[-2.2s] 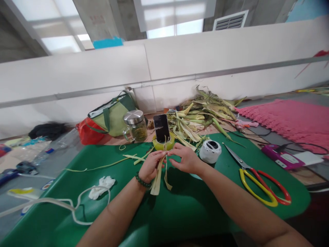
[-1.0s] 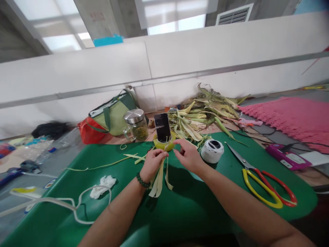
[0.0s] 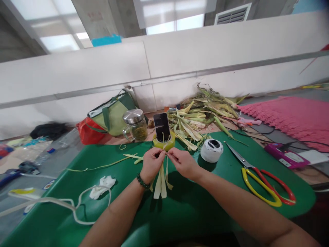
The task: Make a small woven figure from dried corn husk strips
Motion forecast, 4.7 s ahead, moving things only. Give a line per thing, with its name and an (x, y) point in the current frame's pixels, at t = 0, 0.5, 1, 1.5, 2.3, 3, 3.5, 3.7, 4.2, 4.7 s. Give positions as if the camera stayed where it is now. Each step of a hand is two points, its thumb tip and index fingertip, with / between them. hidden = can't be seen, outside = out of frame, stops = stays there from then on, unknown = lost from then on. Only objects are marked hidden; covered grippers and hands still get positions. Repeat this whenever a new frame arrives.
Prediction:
bundle of corn husk strips: (162, 174) (155, 173) (162, 178) (167, 179) (174, 184) (175, 189) (175, 189) (179, 182) (179, 181) (181, 176)
left hand: (165, 151)/(165, 157) (166, 155)/(165, 161) (171, 155)/(166, 154) (173, 157)/(172, 160) (175, 157)/(173, 161) (178, 165)/(174, 168) (175, 160)/(172, 165) (173, 160)/(170, 160) (171, 163)/(170, 164) (168, 157)/(169, 160)
right hand: (169, 155)/(169, 158) (169, 158)/(166, 159) (168, 154)/(169, 157) (169, 152)/(171, 156) (174, 152)/(171, 149) (172, 150)/(173, 154) (172, 157)/(174, 160) (170, 162)/(174, 164) (174, 156)/(172, 155) (169, 160)/(169, 158)

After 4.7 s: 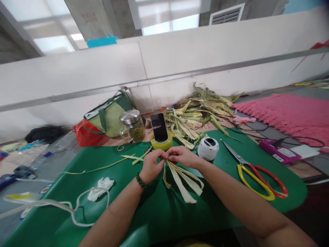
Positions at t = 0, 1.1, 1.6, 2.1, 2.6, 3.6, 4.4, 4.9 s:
bundle of corn husk strips: (178, 175) (175, 177) (169, 169) (173, 168) (175, 169) (170, 178) (167, 179) (169, 181)
left hand: (165, 157)/(167, 159) (169, 156)/(165, 157) (163, 150)/(158, 152) (160, 146)/(157, 150) (167, 151)/(163, 156) (167, 154)/(159, 162) (169, 155)/(162, 163) (168, 156)/(158, 163)
right hand: (166, 159)/(166, 158) (169, 155)/(170, 157) (171, 152)/(171, 153) (169, 146)/(173, 148) (169, 145)/(173, 149) (171, 150)/(171, 150) (167, 152)/(170, 157) (166, 153)/(175, 157)

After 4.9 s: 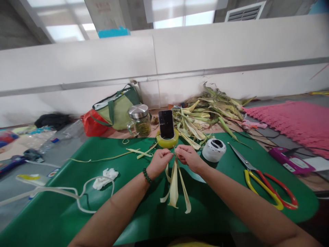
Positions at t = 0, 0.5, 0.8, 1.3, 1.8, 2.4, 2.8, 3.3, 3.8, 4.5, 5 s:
bundle of corn husk strips: (174, 178) (172, 173) (169, 173) (176, 179) (175, 177) (166, 176) (167, 177) (162, 174) (169, 177) (169, 173) (168, 171)
left hand: (175, 154)/(164, 160) (173, 148)/(172, 154) (169, 143)/(170, 152) (175, 159)/(176, 160) (176, 154)/(174, 161) (175, 155)/(174, 161) (175, 154)/(172, 162) (174, 149)/(170, 155) (175, 150)/(169, 154) (171, 155)/(171, 153) (173, 152)/(172, 157)
right hand: (174, 150)/(181, 155) (175, 149)/(178, 154) (173, 149)/(175, 156) (172, 152)/(174, 157) (174, 155)/(176, 157) (182, 149)/(175, 145) (182, 150)/(175, 141) (172, 156)/(171, 154) (170, 156)/(169, 160) (172, 153)/(174, 157) (173, 152)/(174, 156)

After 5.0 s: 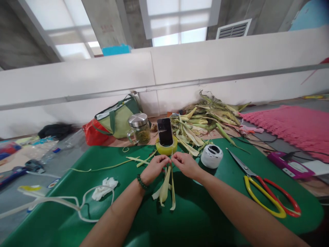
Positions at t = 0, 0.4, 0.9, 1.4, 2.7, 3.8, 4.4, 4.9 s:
scissors with red and yellow handles: (254, 180) (254, 180) (254, 180) (254, 180) (254, 180) (254, 180) (253, 179) (300, 221)
thin green thread: (172, 158) (171, 159) (171, 160) (174, 160) hidden (175, 156) (183, 176) (184, 176)
left hand: (172, 159)/(171, 165) (171, 159)/(169, 162) (170, 162)/(170, 165) (167, 156)/(164, 160) (174, 158)/(170, 159) (173, 159)/(168, 159) (176, 162)/(172, 162) (176, 162)/(171, 161)
right hand: (172, 159)/(173, 164) (170, 160)/(174, 164) (171, 159)/(173, 164) (177, 159)/(181, 165) (169, 160)/(174, 165) (184, 152)/(183, 154) (265, 192)/(260, 176) (292, 228)/(267, 196)

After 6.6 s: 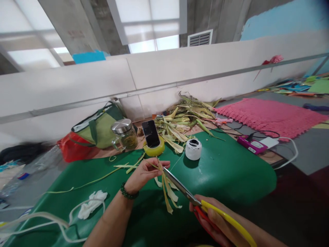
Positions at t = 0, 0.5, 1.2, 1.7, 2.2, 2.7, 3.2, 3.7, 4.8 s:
bundle of corn husk strips: (165, 183) (161, 186) (161, 186) (152, 171) (150, 170) (154, 169) (153, 172) (154, 172) (156, 179)
scissors with red and yellow handles: (199, 203) (197, 204) (197, 204) (231, 157) (219, 155) (223, 156) stops
thin green thread: (174, 165) (174, 166) (174, 167) (167, 174) (164, 174) hidden hidden hidden (169, 184)
left hand: (165, 173)/(162, 170) (163, 173)/(160, 171) (164, 175)/(160, 171) (151, 154)/(146, 155) (147, 151)/(147, 151) (151, 153)/(153, 153) (159, 158)/(155, 160) (158, 159)/(156, 161) (165, 169)/(161, 169)
right hand: (207, 210)/(191, 217) (206, 209)/(191, 215) (200, 208)/(191, 216) (226, 162)/(230, 157) (205, 150)/(204, 150) (151, 158)/(158, 165) (154, 157)/(158, 158) (153, 157)/(154, 158) (157, 149)/(163, 152)

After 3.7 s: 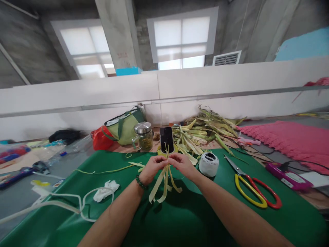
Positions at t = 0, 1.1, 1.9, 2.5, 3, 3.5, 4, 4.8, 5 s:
bundle of corn husk strips: (166, 174) (166, 181) (174, 175) (176, 169) (169, 155) (171, 156) (168, 156) (173, 158) (173, 158)
left hand: (172, 162)/(169, 164) (177, 174)/(172, 174) (170, 165)/(167, 162) (175, 165)/(171, 174) (173, 159)/(167, 159) (179, 167)/(176, 163) (174, 162)/(171, 165) (178, 165)/(177, 166) (177, 165)/(176, 165)
right hand: (167, 159)/(168, 161) (172, 152)/(177, 158) (170, 162)/(172, 169) (174, 155)/(174, 155) (174, 155)/(175, 153) (172, 157)/(176, 157) (171, 162)/(170, 165) (173, 154)/(177, 158) (176, 152)/(177, 157)

